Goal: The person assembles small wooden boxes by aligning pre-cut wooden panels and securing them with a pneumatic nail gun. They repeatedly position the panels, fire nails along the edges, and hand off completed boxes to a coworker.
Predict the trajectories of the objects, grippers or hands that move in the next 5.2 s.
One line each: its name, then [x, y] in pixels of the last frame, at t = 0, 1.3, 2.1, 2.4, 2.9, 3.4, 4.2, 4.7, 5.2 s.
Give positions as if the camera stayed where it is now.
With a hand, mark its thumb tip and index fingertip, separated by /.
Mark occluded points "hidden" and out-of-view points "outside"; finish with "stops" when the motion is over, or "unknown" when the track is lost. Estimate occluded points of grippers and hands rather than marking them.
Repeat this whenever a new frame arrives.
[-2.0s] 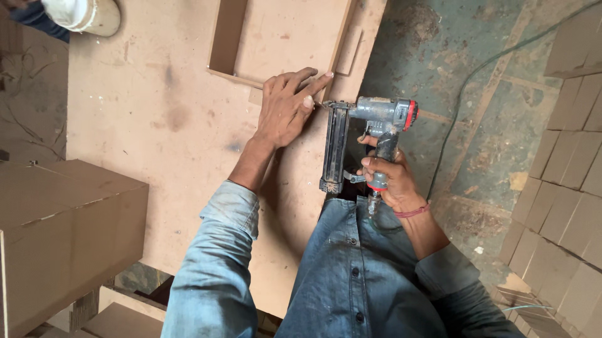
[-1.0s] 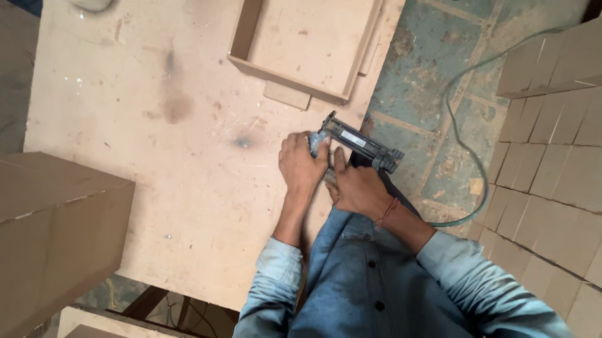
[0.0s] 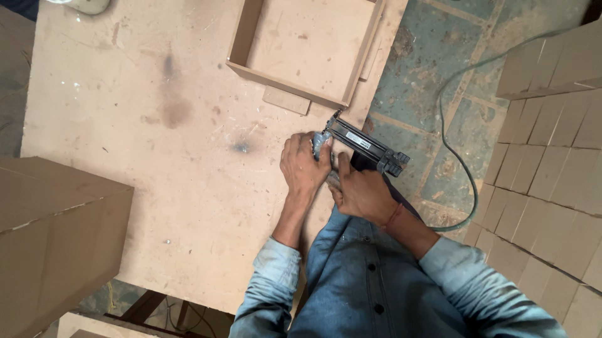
grey and red pneumatic nail gun: [346, 153] [368, 160] outside outside stops
square wooden box frame: [306, 45] [306, 45] [338, 80] [327, 90] [286, 107] outside outside outside [264, 109]
left hand: [327, 142]/[314, 133] [332, 137]/[316, 117] [359, 166]/[360, 156] [355, 171]/[352, 165] [314, 241]/[306, 238] outside outside outside [229, 283]/outside
right hand: [332, 187]/[345, 153] [363, 197]/[378, 148] outside outside [339, 68]/[298, 43] outside/[1, 304] outside outside outside

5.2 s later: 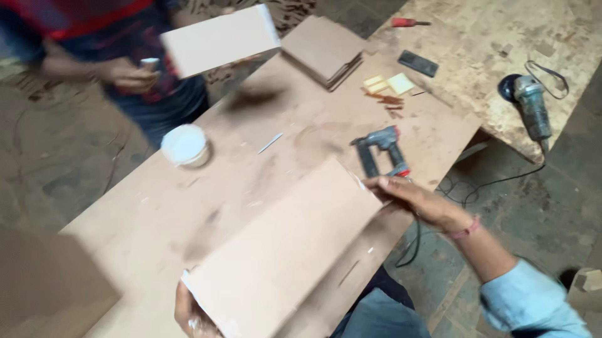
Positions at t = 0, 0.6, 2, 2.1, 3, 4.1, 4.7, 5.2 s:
square wooden box frame: [287, 249] [461, 85] [493, 91] [496, 91] [531, 74] [430, 141] [231, 307] outside
angle grinder: [530, 105] [531, 94] [474, 128] [471, 129] [568, 162] hidden hidden hidden
left hand: [229, 331]/[134, 326] [431, 115]/[390, 91] [442, 136]/[457, 92] [442, 139]/[458, 94] [511, 119]/[516, 70] [410, 211]/[359, 194] outside outside
right hand: [388, 183]/[370, 187] [515, 115]/[555, 92] [453, 166]/[466, 135] [453, 166]/[465, 135] [543, 193]/[575, 174] unknown

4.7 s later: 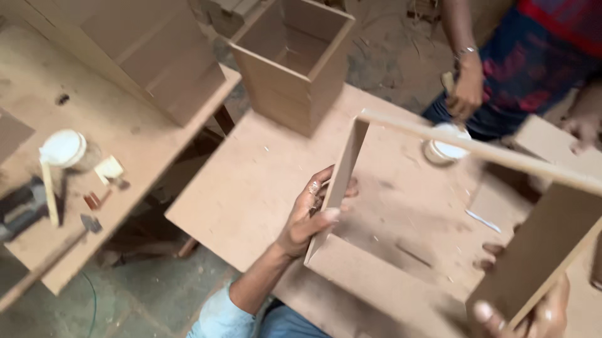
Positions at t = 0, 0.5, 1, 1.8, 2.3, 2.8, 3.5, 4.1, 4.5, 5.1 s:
square wooden box frame: [447, 235] [321, 11] outside outside hidden hidden hidden hidden hidden hidden
rectangular wooden panel: hidden hidden hidden hidden hidden outside [415, 222] [418, 219] [418, 219] [415, 208]
rectangular wooden panel: hidden hidden hidden outside outside outside [466, 282] [446, 295] stops
wooden panel with glued ends: hidden hidden hidden [517, 160] [517, 160] [517, 160] [517, 160] [517, 160] [519, 165] [459, 202]
left hand: [328, 216]/[338, 167] [270, 57]/outside [277, 32]/outside [309, 48]/[298, 34] unknown
right hand: [510, 288]/[534, 239] [362, 26]/[365, 26] outside/[356, 4] [417, 97]/[444, 79] outside outside [466, 291]/[462, 297] [523, 218]/[536, 222] [498, 170]/[518, 182] [474, 230]/[468, 209]

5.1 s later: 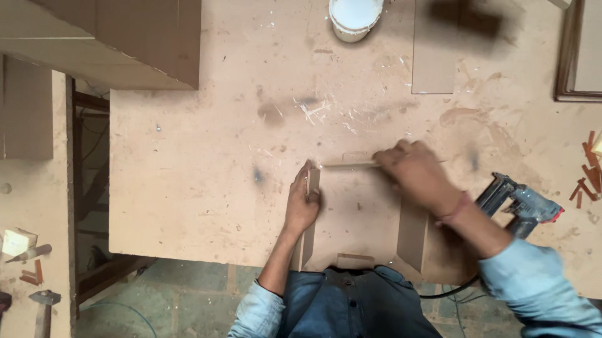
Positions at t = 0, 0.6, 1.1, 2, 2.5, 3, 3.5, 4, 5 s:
rectangular wooden panel: [309, 216] [305, 221] [318, 218] [317, 212] [312, 215] [312, 215] [297, 198] stops
rectangular wooden panel: [412, 230] [412, 230] [408, 218] [415, 223] [399, 225] stops
wooden panel with glued ends: [434, 47] [434, 47] [434, 47] [434, 47] [431, 43] [511, 159] [349, 291] [338, 262] [341, 255]
left hand: [312, 193]/[309, 162] [309, 196]/[314, 161] [312, 191]/[314, 160] [314, 185]/[316, 156] [285, 192]/[262, 171] [265, 195]/[268, 184] [269, 261]/[308, 229] [269, 255]/[290, 230] [281, 245]/[291, 233]
right hand: [395, 174]/[380, 156] [393, 177]/[394, 161] [418, 195]/[430, 181] [414, 194]/[414, 165] [399, 84]/[442, 58] [505, 220]/[497, 188] [332, 291]/[332, 285] [320, 260]/[321, 254] [312, 238]/[320, 238]

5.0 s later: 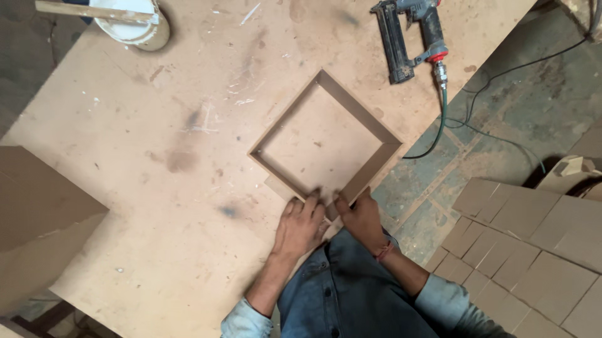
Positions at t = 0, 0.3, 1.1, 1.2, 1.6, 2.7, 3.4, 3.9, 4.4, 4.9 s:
grey and red pneumatic nail gun: [412, 36] [412, 36] [412, 36] [412, 36] [412, 36] [433, 115] [432, 119] [441, 118] [453, 115] [465, 102]
rectangular wooden panel: [289, 183] [298, 189] [308, 187] [308, 187] [311, 189] [302, 181] [304, 183] [306, 183] [304, 184] [305, 175]
rectangular wooden panel: [359, 108] [359, 108] [359, 108] [359, 108] [356, 99] [325, 97] [313, 104] [307, 107] [298, 112] [296, 109]
wooden panel with glued ends: [286, 115] [286, 115] [375, 104] [375, 102] [377, 101] [373, 90] [370, 95] [370, 96] stops
wooden panel with glued ends: [367, 178] [371, 183] [368, 191] [369, 189] [374, 187] [373, 179] [373, 181] [373, 181] [371, 183] [383, 170]
left hand: [325, 226]/[320, 209] [338, 238]/[330, 202] [405, 145]/[389, 129] [404, 143]/[387, 125] [404, 146]/[389, 122] [398, 147]/[387, 116] [399, 148]/[387, 118] [406, 140]/[385, 115] [396, 130]/[377, 112] [413, 142]/[403, 136]
right hand: [336, 193]/[341, 188] [362, 203]/[361, 197] [397, 143]/[393, 141] [395, 140]/[392, 140] [399, 138]/[395, 141] [441, 124]/[424, 125] [442, 128]/[424, 126] [451, 127]/[431, 121] [464, 127]/[443, 118] [472, 107]/[442, 111]

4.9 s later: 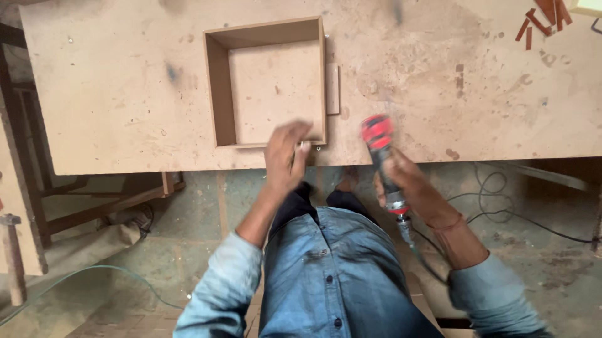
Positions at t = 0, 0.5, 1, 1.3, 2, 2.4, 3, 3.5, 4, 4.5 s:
grey and red pneumatic nail gun: [383, 158] [349, 167] [348, 169] [350, 169] [350, 170] [375, 158] [395, 46] [369, 48] [370, 57] [371, 54]
rectangular wooden panel: [219, 90] [219, 90] [219, 90] [219, 90] [219, 90] [219, 90] [225, 88] [231, 76] [232, 71] [236, 65]
rectangular wooden panel: [264, 33] [264, 33] [264, 33] [264, 33] [264, 33] [264, 33] [267, 41] [268, 51] [268, 49] [273, 41]
wooden panel with glued ends: [323, 80] [323, 80] [323, 80] [323, 80] [323, 80] [323, 80] [332, 95] [328, 83] [328, 80] [329, 71]
wooden panel with glued ends: [266, 145] [266, 145] [266, 145] [266, 145] [266, 145] [266, 145] [264, 117] [274, 86] [273, 78] [275, 69]
left hand: [307, 141]/[308, 129] [333, 171]/[324, 168] [332, 172]/[324, 166] [332, 173]/[324, 166] [331, 177]/[322, 167] [307, 143]/[303, 130] [332, 14]/[317, 21] [323, 34]/[315, 34] [324, 30]/[315, 32] [325, 29]/[306, 17]
right hand: [385, 169]/[374, 154] [344, 207]/[349, 170] [343, 209]/[350, 172] [345, 211]/[351, 173] [347, 215]/[354, 176] [392, 190]/[388, 144] [401, 64]/[397, 58] [374, 70]/[372, 66] [371, 77]/[372, 81] [375, 75]/[376, 77]

